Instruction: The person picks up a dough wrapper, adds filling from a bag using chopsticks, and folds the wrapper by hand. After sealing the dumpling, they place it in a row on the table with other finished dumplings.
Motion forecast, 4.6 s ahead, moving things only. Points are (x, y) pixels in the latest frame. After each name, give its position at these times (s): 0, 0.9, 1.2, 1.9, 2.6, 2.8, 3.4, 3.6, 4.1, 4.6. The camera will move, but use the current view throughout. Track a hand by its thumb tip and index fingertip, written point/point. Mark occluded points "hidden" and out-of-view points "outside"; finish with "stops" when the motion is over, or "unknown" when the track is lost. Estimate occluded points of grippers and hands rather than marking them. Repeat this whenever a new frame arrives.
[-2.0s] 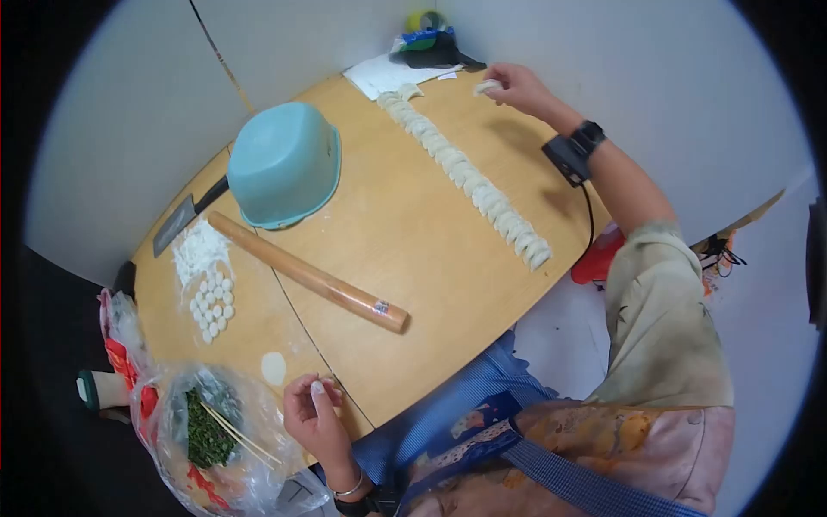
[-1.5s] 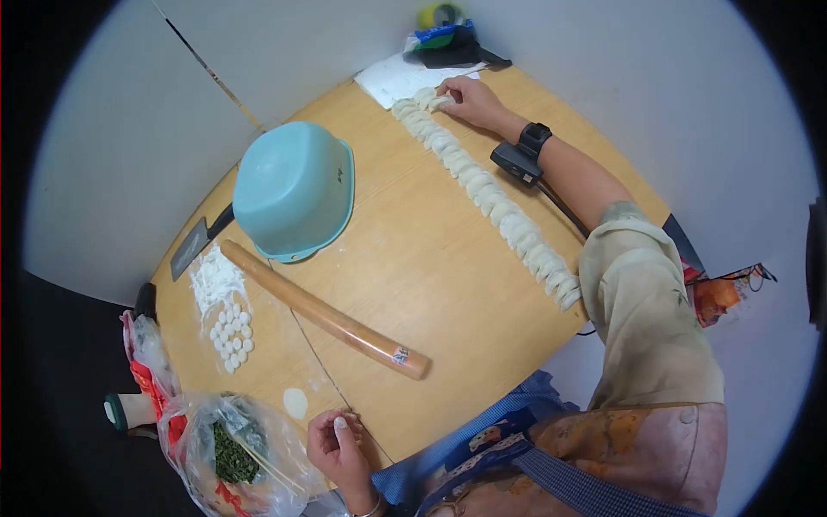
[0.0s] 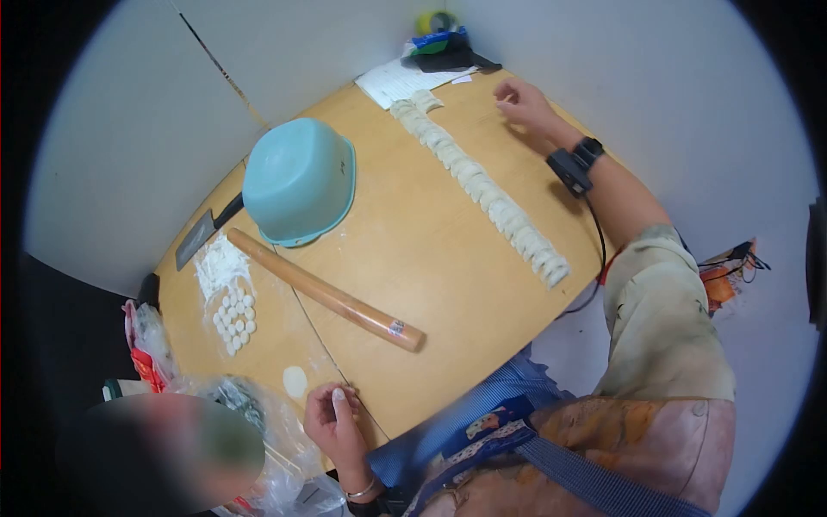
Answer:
round dough wrapper: (295, 381) (295, 381) hidden hidden hidden hidden (265, 415) (266, 422) (259, 457) (247, 495)
left hand: (336, 390)/(339, 387) (369, 435)/(368, 433) (345, 460)/(345, 459) (298, 421)/(301, 420) (310, 422)/(313, 423) (307, 421)/(312, 423) (281, 423)/(283, 416) (272, 434)/(274, 429) (264, 460)/(255, 456) (241, 501)/(238, 492)
right hand: (496, 103)/(495, 96) (308, 428)/(310, 414) (283, 390)/(282, 377) (287, 377)/(287, 370) (300, 386)/(297, 379) (286, 386)/(284, 379) (263, 412)/(253, 403) (261, 422)/(254, 412) (261, 428)/(255, 419) (269, 458)/(263, 459)

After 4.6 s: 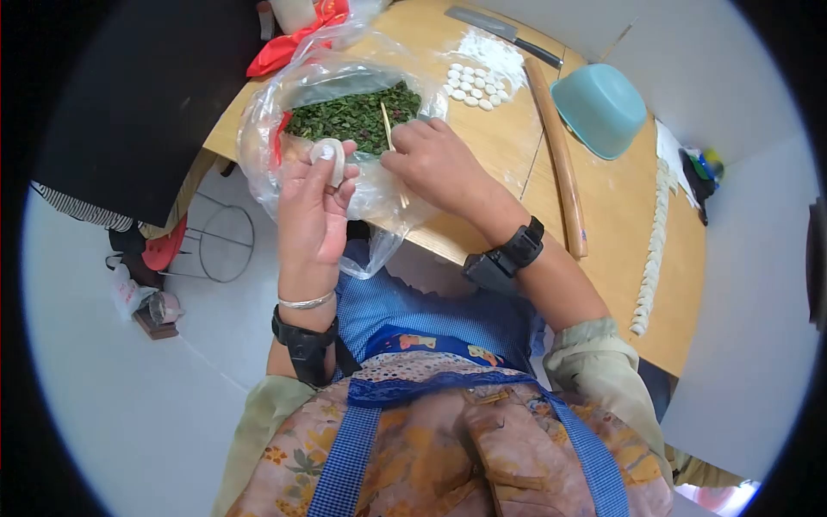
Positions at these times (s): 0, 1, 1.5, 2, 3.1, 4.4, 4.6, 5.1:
round dough wrapper: (328, 159) (342, 135) (340, 140) (343, 140) (349, 142) (343, 134) (337, 133) (344, 136)
pair of wooden chopsticks: (393, 153) (475, 117) (469, 111) (457, 111) (456, 104) (434, 125) (445, 115) (433, 122)
left hand: (321, 153)/(326, 145) (311, 132)/(335, 120) (312, 138)/(335, 125) (319, 136)/(337, 124) (327, 139)/(344, 125) (339, 131)/(343, 115) (331, 131)/(335, 114) (342, 132)/(349, 114)
right hand: (401, 169)/(395, 163) (489, 94)/(479, 98) (488, 94)/(474, 94) (482, 98)/(460, 99) (485, 95)/(462, 93) (461, 113)/(435, 110) (483, 101)/(457, 97) (464, 109)/(439, 107)

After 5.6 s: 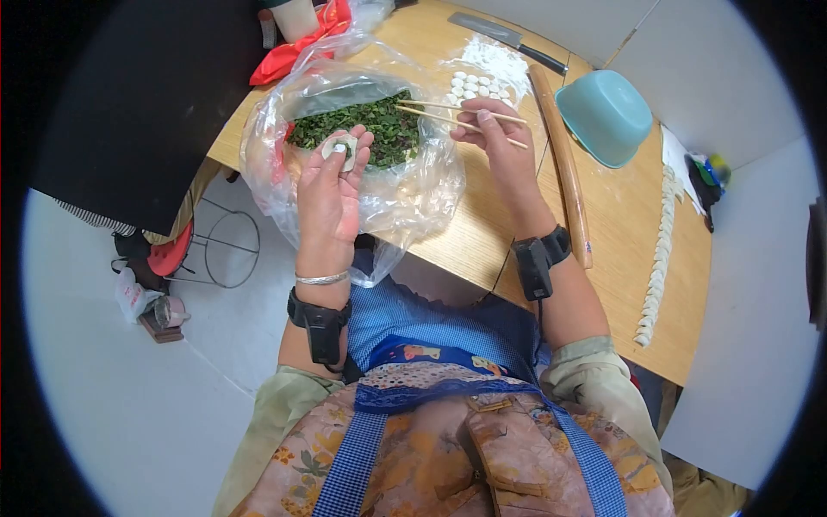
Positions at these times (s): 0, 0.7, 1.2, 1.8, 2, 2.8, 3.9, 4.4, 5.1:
round dough wrapper: (340, 149) (342, 149) (340, 149) (344, 144) (368, 135) (535, 226) (521, 226) (519, 222) (528, 229)
pair of wooden chopsticks: (463, 119) (461, 115) (431, 137) (411, 140) (407, 148) (444, 165) stops
left hand: (340, 148)/(344, 131) (339, 151)/(343, 131) (333, 150)/(336, 129) (344, 150)/(349, 130) (366, 146)/(375, 121) (534, 229)/(543, 221) (522, 228)/(532, 219) (519, 221)/(529, 211) (529, 227)/(538, 220)
right hand: (482, 109)/(465, 105) (487, 110)/(468, 103) (461, 122)/(438, 122) (424, 166)/(412, 150) (418, 170)/(408, 156) (543, 244)/(560, 232) (539, 250)/(539, 237) (524, 254)/(533, 239) (533, 254)/(544, 244)

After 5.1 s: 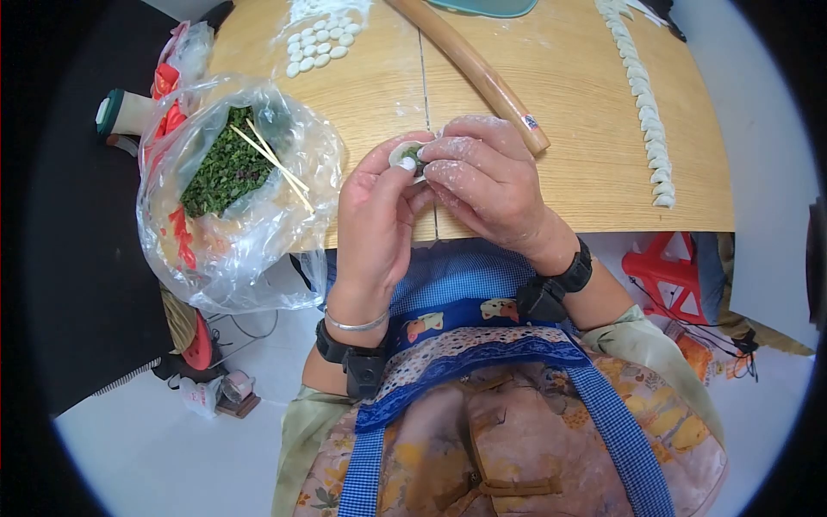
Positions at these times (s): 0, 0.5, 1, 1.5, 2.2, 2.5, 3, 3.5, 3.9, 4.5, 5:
round dough wrapper: (410, 159) (425, 168) (423, 169) (416, 164) (412, 164) (416, 166) (414, 167) (418, 173) (420, 180) (424, 181) (423, 189)
left hand: (410, 156)/(423, 137) (418, 161)/(437, 146) (431, 173)/(435, 148) (408, 165)/(417, 149) (401, 160)/(411, 144) (402, 161)/(412, 146) (410, 169)/(419, 150) (418, 179)/(424, 159) (417, 179)/(419, 165) (420, 192)/(420, 169) (420, 198)/(419, 178)
right hand: (438, 183)/(438, 167) (442, 171)/(451, 158) (447, 169)/(456, 156) (439, 177)/(454, 155) (434, 183)/(439, 175) (427, 196)/(446, 181) (433, 187)/(439, 178) (430, 194)/(449, 185) (432, 202)/(452, 187) (434, 198)/(451, 187) (430, 199)/(442, 187)

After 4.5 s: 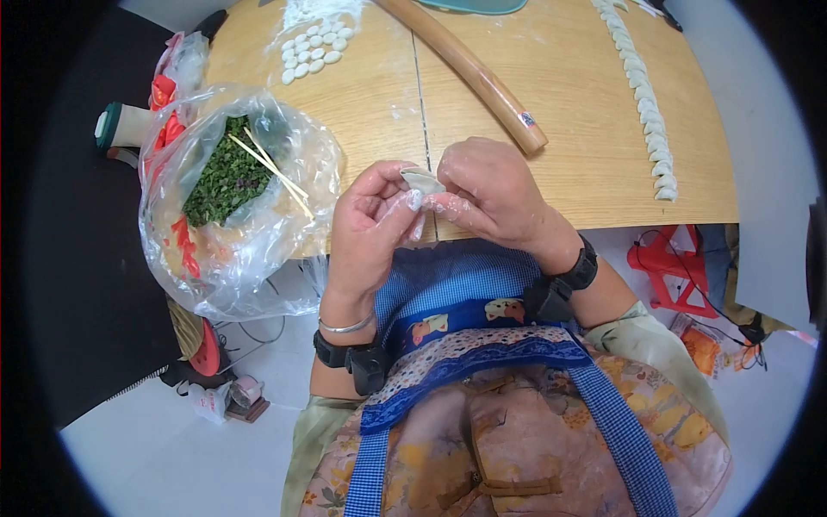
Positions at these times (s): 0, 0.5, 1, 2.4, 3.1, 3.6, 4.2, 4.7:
round dough wrapper: (421, 184) (420, 191) (425, 195) (426, 199) (447, 207) (444, 211) (442, 203) (440, 205)
left hand: (418, 195)/(417, 171) (418, 201)/(417, 180) (421, 204)/(421, 182) (421, 210)/(421, 188) (441, 212)/(444, 194) (433, 208)/(438, 192) (433, 204)/(437, 193) (430, 200)/(435, 188)
right hand: (431, 200)/(448, 189) (428, 202)/(439, 189) (426, 202)/(452, 188) (427, 200)/(447, 185) (447, 167)/(450, 187) (436, 185)/(449, 188) (441, 166)/(450, 179) (437, 179)/(446, 182)

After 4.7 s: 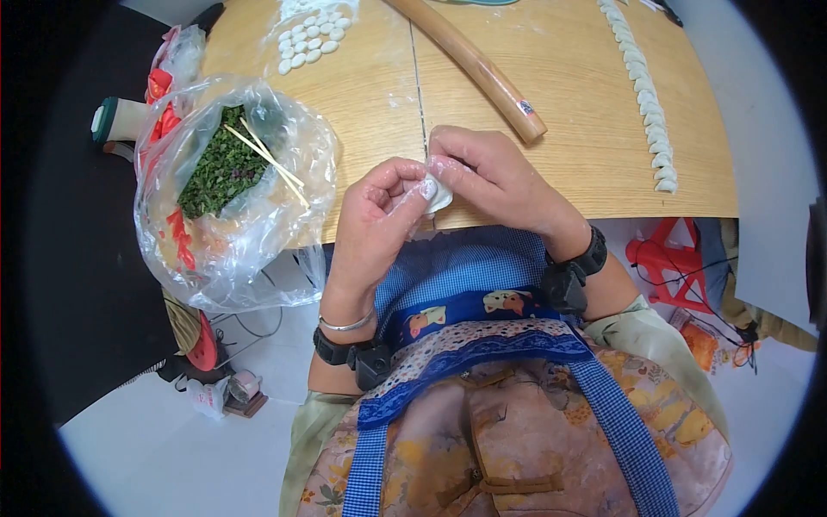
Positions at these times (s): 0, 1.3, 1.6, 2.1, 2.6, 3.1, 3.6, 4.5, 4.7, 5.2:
round dough wrapper: (437, 193) (420, 177) (412, 173) (409, 164) (413, 159) (416, 163) (420, 161) (410, 159) (413, 161) (652, 143)
left hand: (427, 187)/(432, 175) (418, 179)/(419, 163) (413, 176)/(412, 162) (415, 173)/(411, 151) (417, 176)/(405, 146) (420, 177)/(410, 150) (408, 176)/(398, 148) (393, 165)/(396, 147) (398, 167)/(400, 151) (406, 168)/(407, 162)
right hand: (434, 165)/(443, 169) (434, 164)/(440, 168) (433, 166)/(438, 171) (437, 162)/(438, 168) (437, 163)/(441, 167) (436, 164)/(434, 152) (424, 177)/(422, 149) (429, 171)/(421, 144) (427, 169)/(419, 145) (658, 150)/(658, 125)

